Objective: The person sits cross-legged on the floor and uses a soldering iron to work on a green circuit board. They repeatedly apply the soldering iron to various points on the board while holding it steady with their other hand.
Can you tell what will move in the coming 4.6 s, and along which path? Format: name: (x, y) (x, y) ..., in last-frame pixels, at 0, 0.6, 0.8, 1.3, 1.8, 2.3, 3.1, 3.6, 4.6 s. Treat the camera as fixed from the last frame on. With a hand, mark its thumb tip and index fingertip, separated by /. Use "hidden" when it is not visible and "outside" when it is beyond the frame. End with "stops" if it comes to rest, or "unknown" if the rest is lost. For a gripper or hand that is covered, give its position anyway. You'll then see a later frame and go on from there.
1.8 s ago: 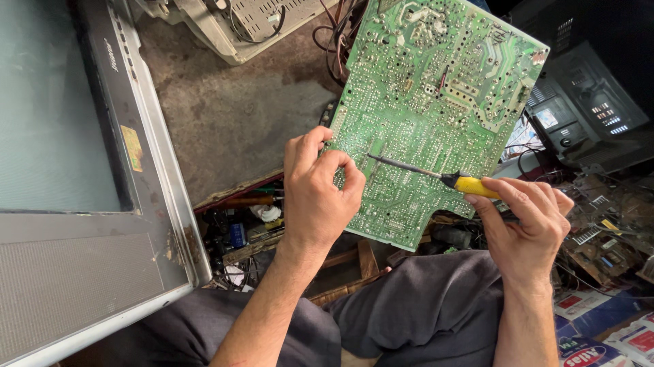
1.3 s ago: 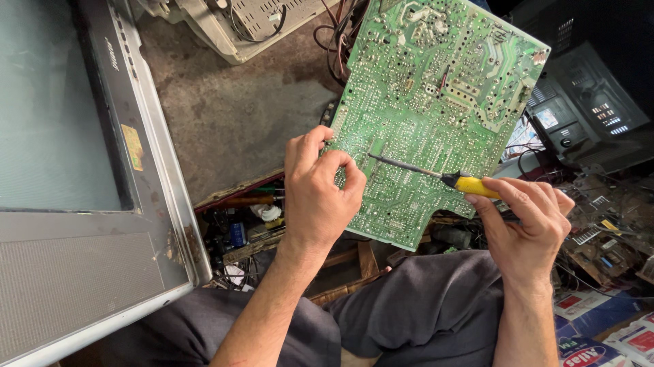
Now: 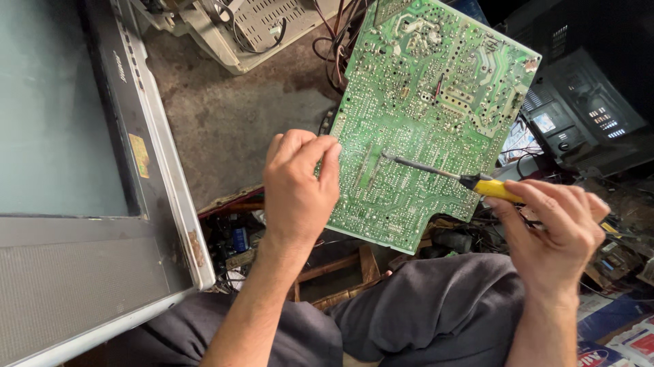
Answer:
yellow-handled soldering iron: (478, 185) (463, 182) (461, 182) (457, 182) (455, 183) (454, 183) (472, 182) (455, 183) (471, 224)
left hand: (335, 148)/(332, 145) (343, 168)/(336, 167) (343, 171)/(338, 171) stops
right hand: (490, 199)/(510, 187) (475, 194)/(491, 182) (472, 194)/(489, 182) (468, 194)/(485, 182) (466, 195)/(482, 182) (465, 194)/(481, 181) (482, 193)/(500, 183) (464, 195)/(482, 182) (484, 252)/(504, 228)

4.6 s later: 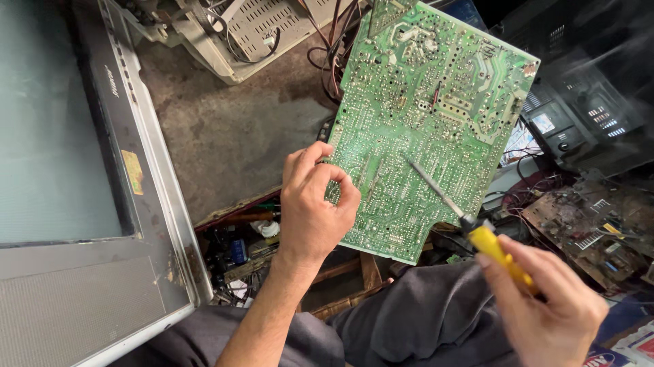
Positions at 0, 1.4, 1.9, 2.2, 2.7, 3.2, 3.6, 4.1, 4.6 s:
yellow-handled soldering iron: (475, 229) (439, 242) (432, 239) (427, 241) (447, 246) (446, 193) (448, 195) (457, 190) (456, 188)
left hand: (344, 179)/(339, 178) (349, 178)/(344, 179) (350, 179)/(346, 180) (350, 178)/(347, 179) (351, 177)/(347, 176) (393, 243)/(387, 241) (393, 244)/(386, 245) (388, 241)/(383, 241) (384, 237)/(380, 234)
right hand: (488, 258)/(509, 234) (453, 270)/(468, 250) (446, 269)/(461, 247) (439, 269)/(453, 247) (448, 275)/(466, 255) (409, 243)/(426, 204) (410, 238)/(425, 205) (411, 235)/(431, 200) (412, 234)/(433, 197)

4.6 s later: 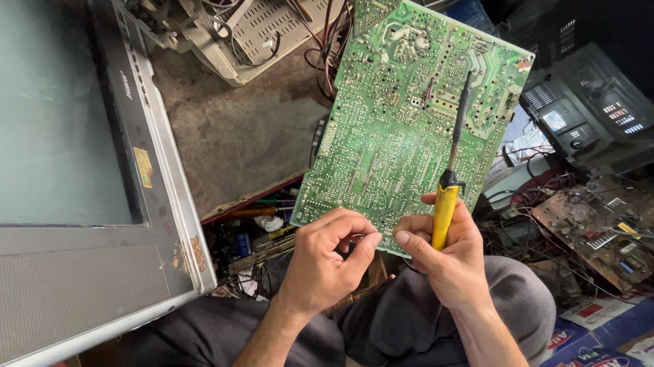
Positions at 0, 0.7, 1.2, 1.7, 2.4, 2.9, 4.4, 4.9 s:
yellow-handled soldering iron: (448, 188) (475, 176) (456, 183) (453, 185) (448, 184) stops
thin piece of solder wire: (384, 236) (346, 156) (347, 159) stops
left hand: (374, 236)/(371, 234) (340, 162)/(332, 159) stops
right hand: (405, 234)/(426, 197) (489, 194)/(502, 177) (466, 196)/(480, 182) (463, 197)/(475, 182) (458, 196)/(470, 181) stops

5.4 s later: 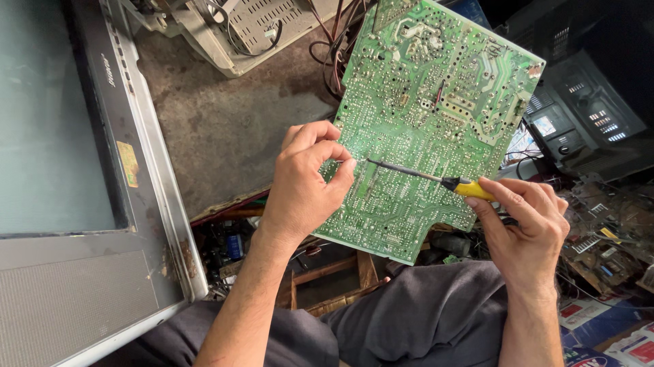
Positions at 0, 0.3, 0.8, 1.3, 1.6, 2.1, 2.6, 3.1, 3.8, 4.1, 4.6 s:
yellow-handled soldering iron: (459, 186) (459, 187) (463, 190) (458, 188) (459, 189) (463, 190) (460, 189) (458, 189) (465, 189) (516, 200) (431, 249)
right hand: (468, 199)/(483, 184) (471, 201)/(485, 186) (472, 202)/(486, 187) (468, 201)/(481, 186) (470, 203)/(483, 187) (472, 203)/(487, 188) (470, 201)/(484, 186) (469, 202)/(483, 187) (474, 203)/(490, 189) (520, 224)/(544, 208) (440, 280)/(454, 257)

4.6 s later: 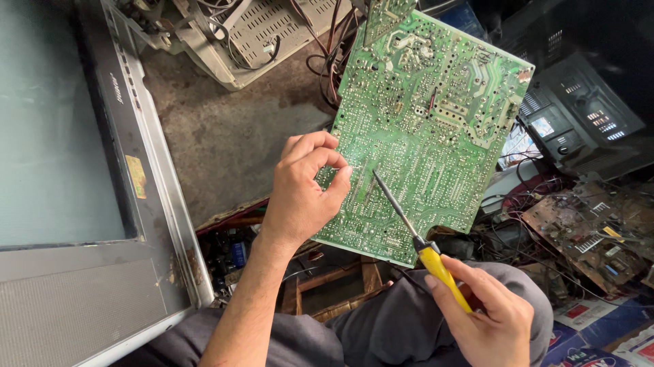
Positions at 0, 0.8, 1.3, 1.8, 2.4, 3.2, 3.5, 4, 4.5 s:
yellow-handled soldering iron: (425, 251) (420, 247) (423, 246) (417, 246) (418, 246) (414, 246) (421, 246) (430, 244) (464, 238)
right hand: (436, 281)/(448, 257) (430, 278)/(443, 255) (431, 277)/(444, 253) (425, 275)/(438, 251) (426, 277)/(439, 253) (422, 276)/(434, 252) (428, 276)/(441, 253) (436, 274)/(452, 253) (463, 268)/(485, 247)

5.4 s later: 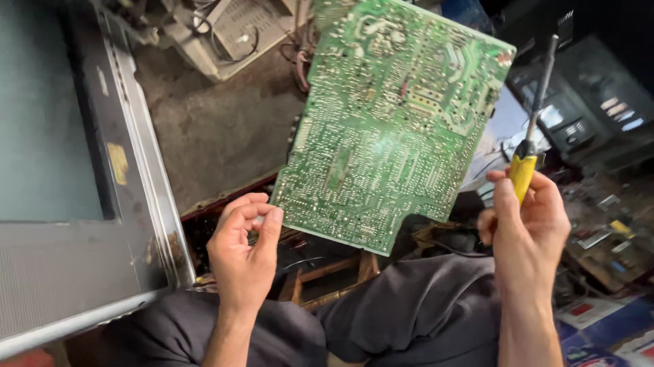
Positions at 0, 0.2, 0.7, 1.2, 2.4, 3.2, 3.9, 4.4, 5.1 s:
yellow-handled soldering iron: (524, 159) (489, 164) (456, 221) (432, 229) (371, 230) (385, 190) (390, 230) (350, 290) (372, 277)
green circuit board: (393, 124) (392, 133) (362, 147) (338, 156) stops
thin piece of solder wire: hidden hidden hidden hidden (254, 190) (328, 253) hidden hidden hidden
left hand: (276, 213)/(274, 209) (279, 222)/(275, 220) (240, 208)/(232, 207) (234, 200)/(225, 201) (251, 195)/(240, 195) (333, 254)/(333, 255) (325, 317)/(316, 313) outside (263, 295)/(255, 298)
right hand: (506, 187)/(507, 180) (475, 178)/(476, 177) (445, 239)/(440, 229) (423, 252)/(437, 228) (388, 260)/(389, 230) (368, 243)/(381, 199) (380, 283)/(387, 239) (369, 322)/(364, 286) (412, 352)/(410, 312)

